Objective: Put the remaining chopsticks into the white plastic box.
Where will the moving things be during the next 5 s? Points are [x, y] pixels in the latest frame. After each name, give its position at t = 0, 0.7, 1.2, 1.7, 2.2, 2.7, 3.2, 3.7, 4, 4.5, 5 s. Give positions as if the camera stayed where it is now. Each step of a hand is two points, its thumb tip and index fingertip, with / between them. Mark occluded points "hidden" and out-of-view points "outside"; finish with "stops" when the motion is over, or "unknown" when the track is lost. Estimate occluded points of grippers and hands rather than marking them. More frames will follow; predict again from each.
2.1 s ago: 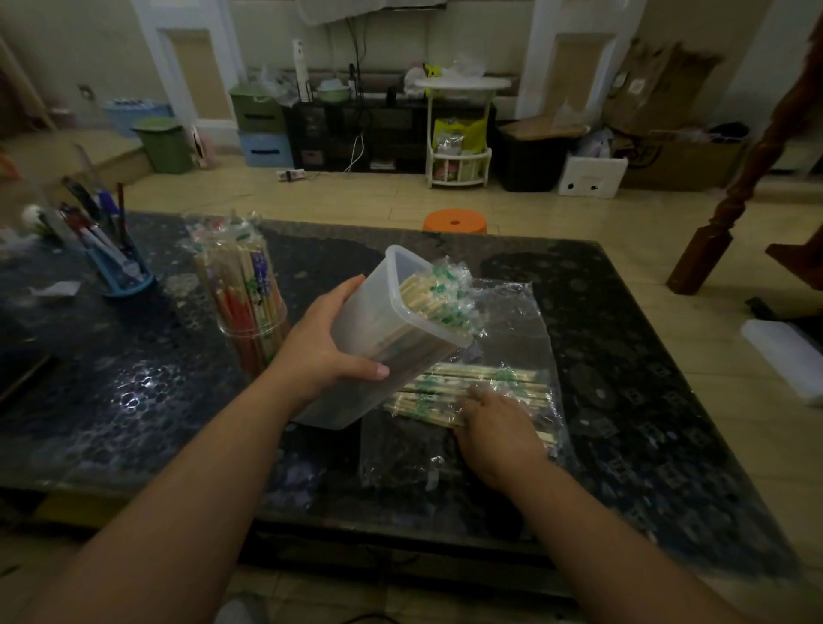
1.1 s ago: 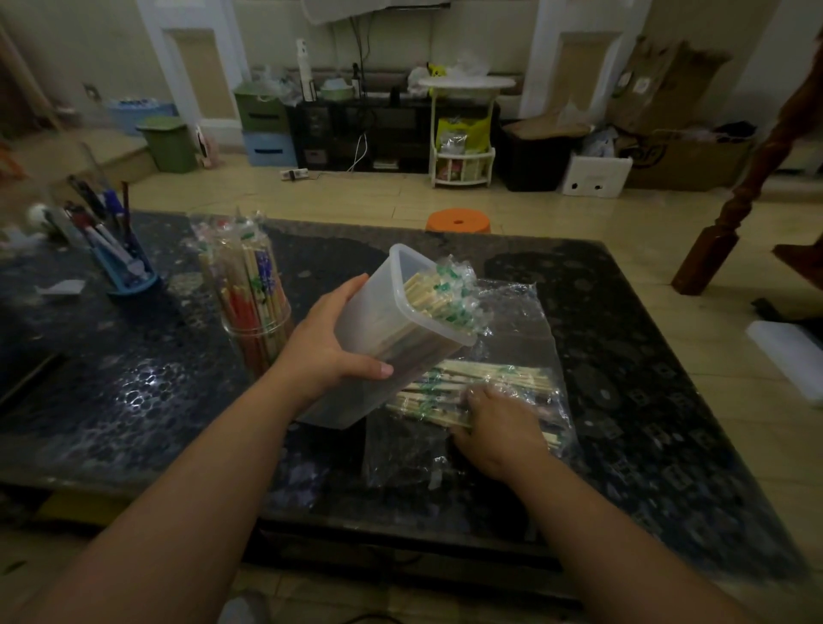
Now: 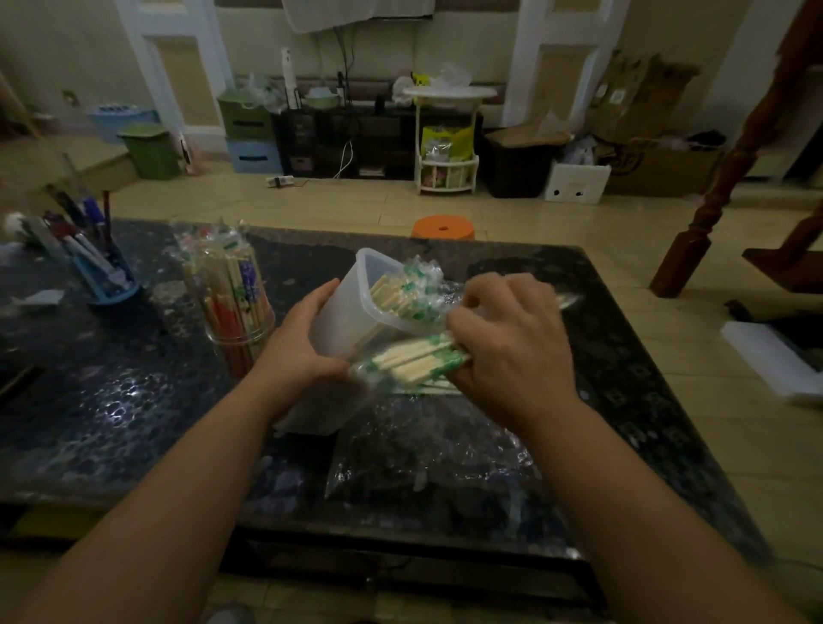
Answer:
translucent white plastic box: [350, 342] [361, 347] [362, 348] [370, 351] [374, 352] [375, 352] [372, 349] [357, 343] stops
bunch of wrapped chopsticks: [457, 342] [562, 274] [551, 271] [508, 284] [455, 302] [421, 318] [410, 316] hidden hidden hidden hidden
left hand: [364, 371]/[341, 280] [376, 379]/[351, 284] [376, 379]/[352, 284] [380, 387]/[362, 286] [383, 387]/[367, 286] [383, 389]/[366, 286] [383, 385]/[363, 285] [375, 371]/[347, 282] stops
right hand: [435, 337]/[461, 332] [539, 241]/[514, 258] [530, 247]/[517, 264] [463, 274]/[461, 285] [452, 280]/[456, 279] [438, 287]/[421, 268] [426, 305]/[406, 284] [462, 384]/[465, 396] [462, 441]/[470, 462] [464, 451]/[461, 436] [450, 410]/[467, 365]

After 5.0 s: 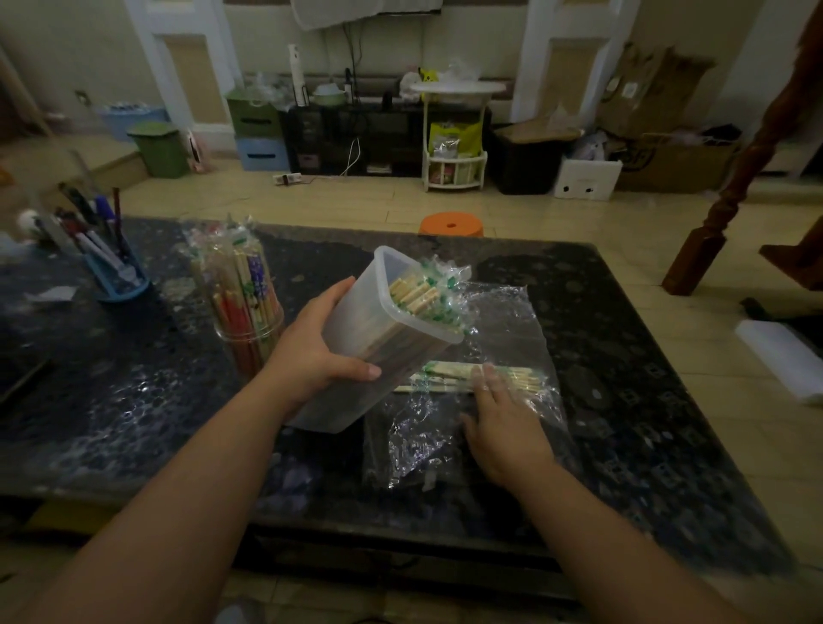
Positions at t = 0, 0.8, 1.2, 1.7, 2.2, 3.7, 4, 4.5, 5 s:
translucent white plastic box: [369, 342] [372, 342] [371, 342] [362, 340] [365, 343] [383, 355] [384, 355] [373, 347] [365, 344]
bunch of wrapped chopsticks: [468, 386] [461, 411] [489, 424] [479, 403] [522, 314] [459, 308] [443, 315] hidden hidden
left hand: [384, 372]/[356, 278] [386, 371]/[359, 278] [386, 372]/[359, 277] [381, 369]/[353, 278] [378, 373]/[356, 281] [387, 401]/[386, 291] [386, 402]/[387, 292] [383, 386]/[369, 283] [379, 377]/[356, 280]
right hand: [459, 408]/[476, 363] [460, 416]/[447, 396] [463, 427]/[460, 414] [443, 416]/[464, 409] [483, 302]/[486, 282] [498, 255]/[511, 255] [461, 294]/[442, 292] [496, 285]/[474, 285] [475, 428]/[477, 444]

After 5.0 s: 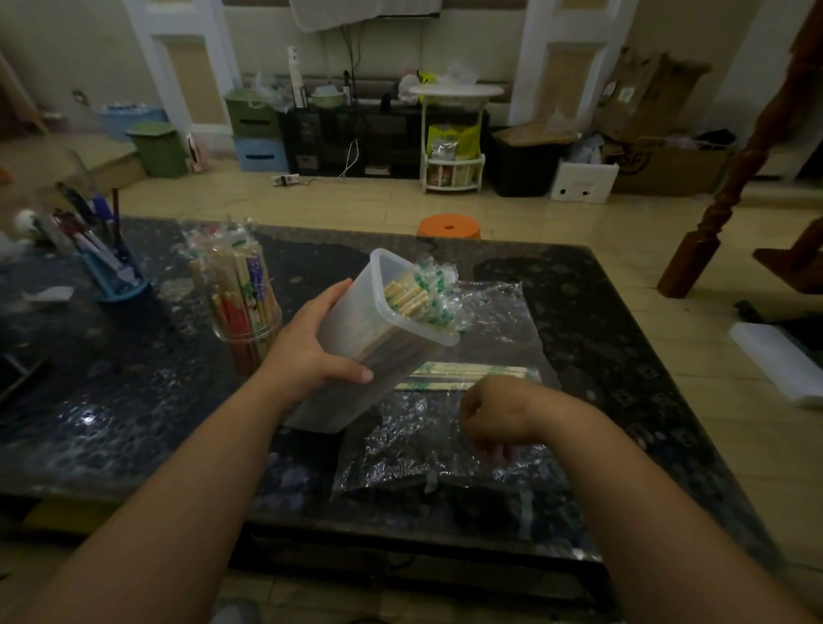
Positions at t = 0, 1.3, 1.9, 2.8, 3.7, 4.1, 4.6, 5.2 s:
translucent white plastic box: [363, 345] [364, 343] [365, 342] [365, 345] [366, 347] [381, 357] [389, 360] [382, 355]
bunch of wrapped chopsticks: [463, 380] [463, 380] [464, 396] [451, 403] [581, 285] [518, 292] [474, 303] [439, 311]
left hand: [376, 377]/[354, 281] [375, 375]/[355, 279] [375, 371]/[355, 280] [378, 376]/[355, 280] [379, 381]/[361, 283] [385, 401]/[384, 294] [392, 403]/[393, 296] [388, 399]/[386, 292]
right hand: [471, 428]/[472, 443] [456, 408]/[460, 365] [452, 400]/[450, 407] [432, 413]/[451, 403] [531, 245]/[522, 256] [456, 286]/[458, 292] [460, 301]/[465, 292] [489, 279]/[470, 264]

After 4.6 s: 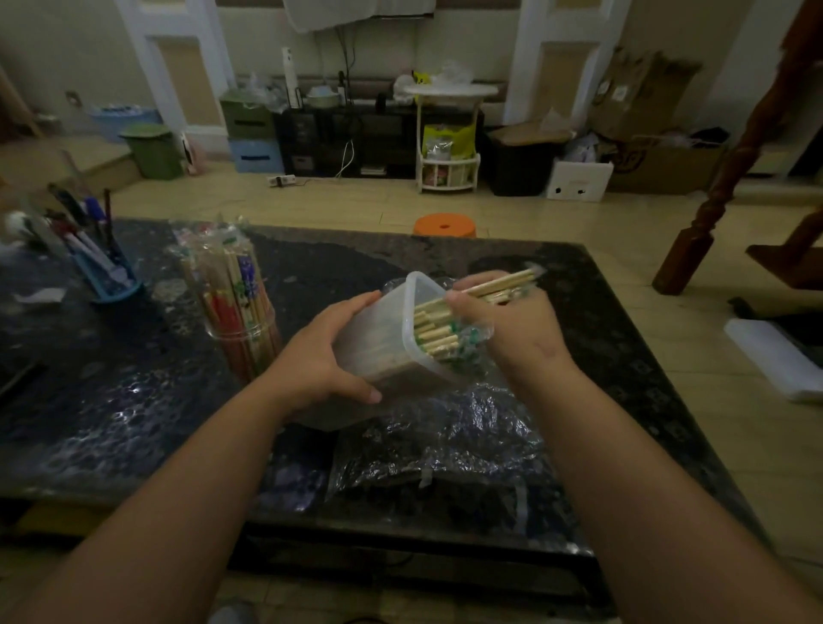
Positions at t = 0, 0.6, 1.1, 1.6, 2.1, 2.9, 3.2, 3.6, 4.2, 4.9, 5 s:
translucent white plastic box: [381, 356] [374, 351] [369, 349] [363, 345] [362, 344] [360, 341] [366, 341] [363, 335] [358, 338] stops
bunch of wrapped chopsticks: [463, 297] [429, 306] [423, 301] hidden hidden hidden hidden hidden hidden hidden hidden
single wrapped pair of chopsticks: [458, 358] [458, 358] [458, 358] [458, 358] [458, 358] [458, 358] [458, 358] [440, 323] [430, 400] hidden hidden
left hand: [384, 400]/[384, 293] [380, 395]/[378, 289] [378, 390]/[373, 284] [371, 380]/[355, 282] [370, 378]/[354, 281] [372, 371]/[351, 280] [376, 372]/[356, 279] [371, 364]/[353, 279] [370, 365]/[348, 276] [369, 373]/[345, 280] [366, 372]/[343, 279]
right hand: [451, 297]/[456, 288] [480, 274]/[461, 260] [481, 281]/[459, 269] [465, 402]/[460, 417] [461, 436]/[457, 427] [441, 398]/[456, 354] [441, 385]/[443, 366] [439, 357]/[449, 352] [433, 402]/[436, 403] [424, 389]/[451, 393] [437, 374]/[443, 383]

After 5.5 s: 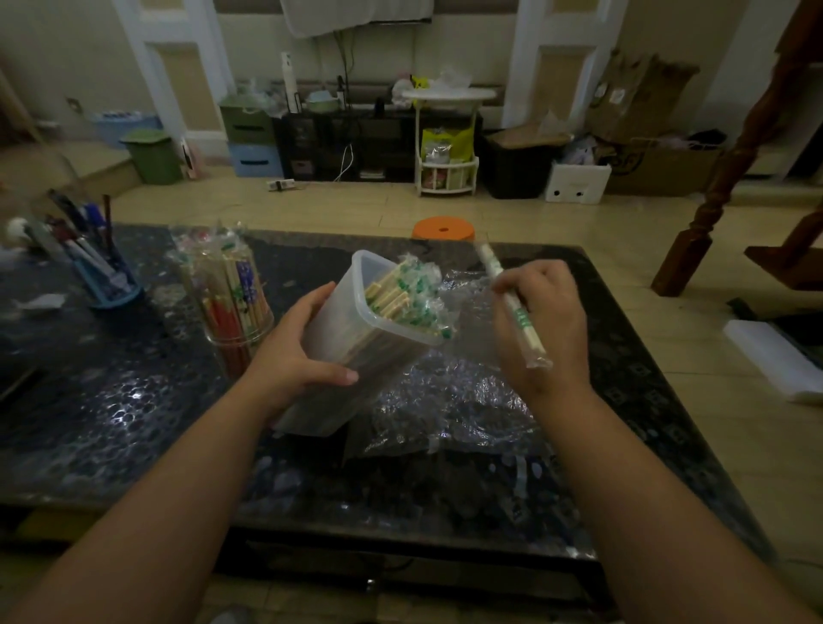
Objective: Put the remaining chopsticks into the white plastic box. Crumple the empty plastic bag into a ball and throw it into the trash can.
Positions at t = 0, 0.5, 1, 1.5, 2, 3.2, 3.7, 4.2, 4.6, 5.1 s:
translucent white plastic box: [350, 346] [357, 348] [362, 353] [367, 354] [339, 334] [301, 329] stops
clear plastic bag: [460, 376] [460, 376] [460, 376] [460, 376] [460, 376] [460, 376] [454, 364] [466, 400] [476, 414] [509, 341]
single wrapped pair of chopsticks: [513, 302] [537, 235] [446, 279] [411, 292] hidden hidden hidden hidden hidden hidden
left hand: [362, 379]/[339, 288] [363, 388]/[352, 291] [367, 395]/[363, 292] [377, 394]/[366, 285] [363, 363]/[312, 278] [307, 340]/[288, 346] [365, 394]/[353, 389] [370, 390]/[379, 348] [323, 397]/[359, 365] [373, 392]/[372, 324]
right hand: [500, 291]/[494, 288] [542, 220]/[549, 231] [487, 248]/[501, 241] [433, 304]/[399, 297] [427, 344]/[424, 296] [372, 365]/[363, 313] [525, 368]/[540, 354] [529, 411]/[516, 366] [536, 401]/[536, 385] [582, 297]/[570, 308]

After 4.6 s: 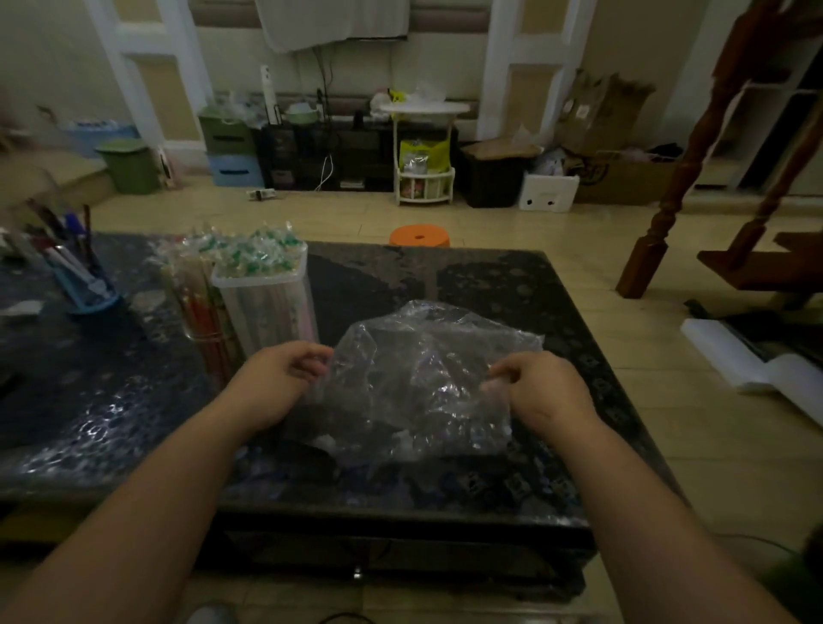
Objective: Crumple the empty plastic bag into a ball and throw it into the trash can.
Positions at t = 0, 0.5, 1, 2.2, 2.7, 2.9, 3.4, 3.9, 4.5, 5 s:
clear plastic bag: [414, 383] [430, 318] [420, 325] [411, 273] [424, 277] [402, 289] [365, 290] [410, 302] [426, 306] [568, 292]
left hand: [295, 387]/[328, 357] [339, 379]/[338, 319] [377, 316]/[375, 323] [389, 339]/[398, 334] [427, 306]/[397, 278] unknown
right hand: [484, 385]/[486, 371] [516, 290]/[508, 301] [421, 334]/[432, 306] [407, 314]/[390, 322] [430, 319]/[442, 274] [418, 328]/[401, 321] [393, 310]/[389, 332] [416, 321]/[411, 345] [427, 330]/[428, 336] [544, 309]/[546, 331]

